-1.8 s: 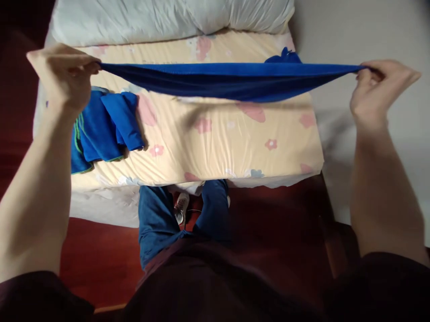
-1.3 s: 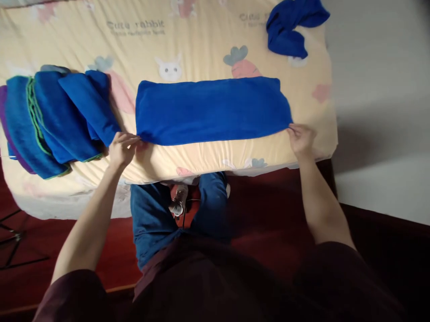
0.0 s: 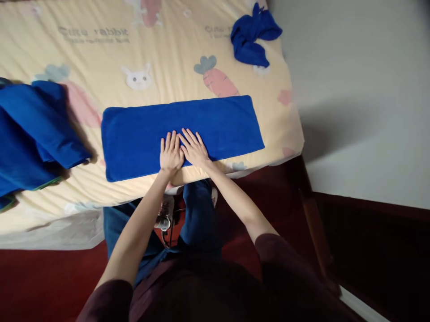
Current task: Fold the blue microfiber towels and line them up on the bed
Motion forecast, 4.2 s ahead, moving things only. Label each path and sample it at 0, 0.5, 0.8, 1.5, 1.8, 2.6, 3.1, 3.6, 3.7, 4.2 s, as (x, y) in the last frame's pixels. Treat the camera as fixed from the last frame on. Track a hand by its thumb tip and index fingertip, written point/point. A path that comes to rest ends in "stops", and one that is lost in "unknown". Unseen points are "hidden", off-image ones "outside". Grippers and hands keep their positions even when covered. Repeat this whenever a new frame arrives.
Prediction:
left hand: (185, 148)/(182, 132) (139, 148)/(127, 129) (145, 144)/(133, 131) (153, 124)/(151, 111) (118, 118)/(114, 107) (118, 126)/(110, 115) (147, 144)/(140, 129) stops
right hand: (183, 146)/(178, 133) (242, 132)/(246, 119) (251, 134)/(255, 121) (213, 150)/(213, 134) (213, 150)/(212, 134) (212, 149)/(212, 135) (188, 138)/(186, 125) (218, 113)/(218, 100) (226, 109)/(228, 96) (235, 123)/(239, 108)

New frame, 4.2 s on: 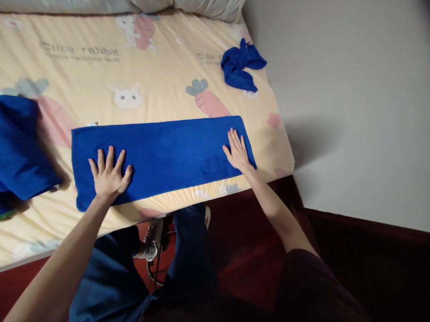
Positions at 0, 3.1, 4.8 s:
right hand: (227, 145)/(231, 131) (182, 191)/(180, 196) (357, 102)/(348, 99)

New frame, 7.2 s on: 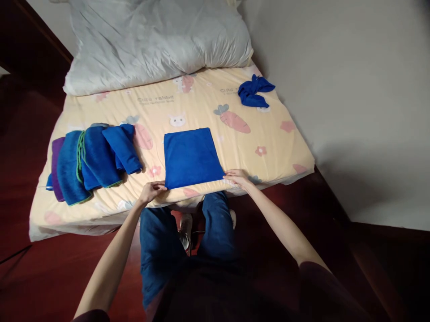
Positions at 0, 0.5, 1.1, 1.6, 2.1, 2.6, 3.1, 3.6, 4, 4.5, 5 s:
left hand: (169, 189)/(167, 184) (169, 144)/(166, 147) (167, 131)/(165, 134) (184, 144)/(180, 136) (189, 156)/(186, 145) (196, 176)/(194, 164) (177, 190)/(181, 180) (173, 186)/(179, 179) (169, 181)/(174, 177) (169, 177)/(170, 181) (167, 177)/(168, 183)
right hand: (221, 178)/(224, 173) (210, 143)/(212, 142) (209, 128)/(211, 132) (192, 143)/(192, 133) (196, 155)/(195, 143) (198, 174)/(196, 161) (219, 182)/(214, 169) (224, 177)/(215, 171) (222, 172)/(218, 169) (221, 167)/(225, 173) (220, 167)/(224, 174)

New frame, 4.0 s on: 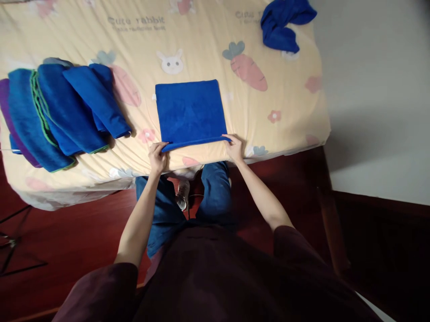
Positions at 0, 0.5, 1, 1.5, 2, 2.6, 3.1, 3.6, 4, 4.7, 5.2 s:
blue microfiber towel: (191, 115) (192, 118) (191, 121) (191, 122) (190, 119) (189, 120) (190, 123) (190, 126) stops
left hand: (164, 148)/(169, 143) (163, 144)/(164, 147) (161, 143)/(163, 150) (163, 143)/(164, 149) (179, 157)/(178, 149) (169, 154)/(173, 143) (162, 147)/(161, 142) (160, 147)/(160, 145) (162, 148)/(159, 146) (172, 155)/(169, 149) (176, 156)/(177, 141)
right hand: (225, 140)/(221, 136) (225, 133)/(228, 141) (225, 134)/(227, 143) (223, 133)/(223, 140) (216, 147)/(215, 139) (223, 146)/(214, 136) (223, 139)/(222, 135) (222, 134)/(224, 134) (222, 133)/(223, 134) (219, 142)/(220, 134) (217, 147)/(210, 134)

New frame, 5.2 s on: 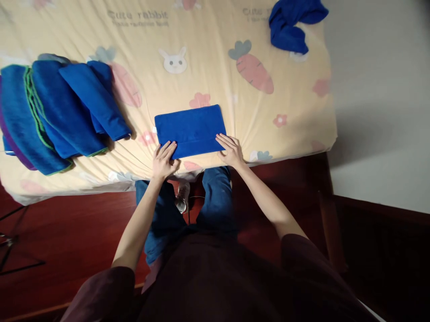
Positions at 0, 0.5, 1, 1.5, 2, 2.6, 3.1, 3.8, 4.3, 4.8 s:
blue microfiber towel: (191, 131) (192, 133) (193, 133) (194, 139) (194, 141) (194, 141) (194, 143) (193, 148) (192, 145) (190, 142)
left hand: (178, 160)/(179, 145) (168, 157)/(172, 147) (168, 153)/(167, 146) (161, 150)/(159, 147) (161, 152)/(159, 148) (162, 155)/(159, 150) (168, 166)/(166, 153) (167, 169)/(175, 157) (159, 156)/(156, 149) (158, 151)/(153, 147)
right hand: (220, 151)/(213, 138) (230, 146)/(222, 135) (228, 147)/(222, 137) (230, 139)/(231, 133) (230, 138)/(231, 136) (228, 138)/(230, 136) (230, 146)/(230, 134) (227, 149)/(213, 145) (217, 137)/(219, 133) (215, 135)/(218, 127)

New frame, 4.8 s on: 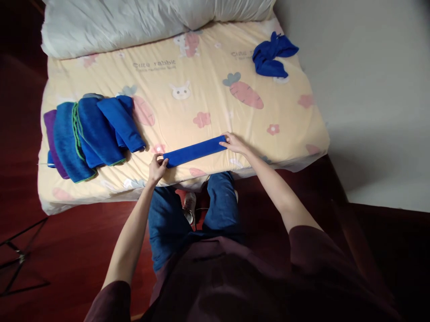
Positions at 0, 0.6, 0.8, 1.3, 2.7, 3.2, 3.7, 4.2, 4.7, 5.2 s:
blue microfiber towel: (195, 151) (194, 149) (194, 149) (194, 150) (114, 130) (115, 140) (116, 132) stops
left hand: (167, 159)/(163, 156) (189, 159)/(187, 148) (185, 161)/(181, 148) (184, 158)/(183, 159) unknown
right hand: (216, 144)/(218, 137) (201, 151)/(195, 140) (206, 155)/(200, 144) (214, 153)/(206, 141) (116, 164)/(118, 156) (114, 170)/(120, 159) (147, 178)/(149, 156) (256, 137)/(255, 132) (254, 71)/(251, 74) (265, 80)/(262, 83)

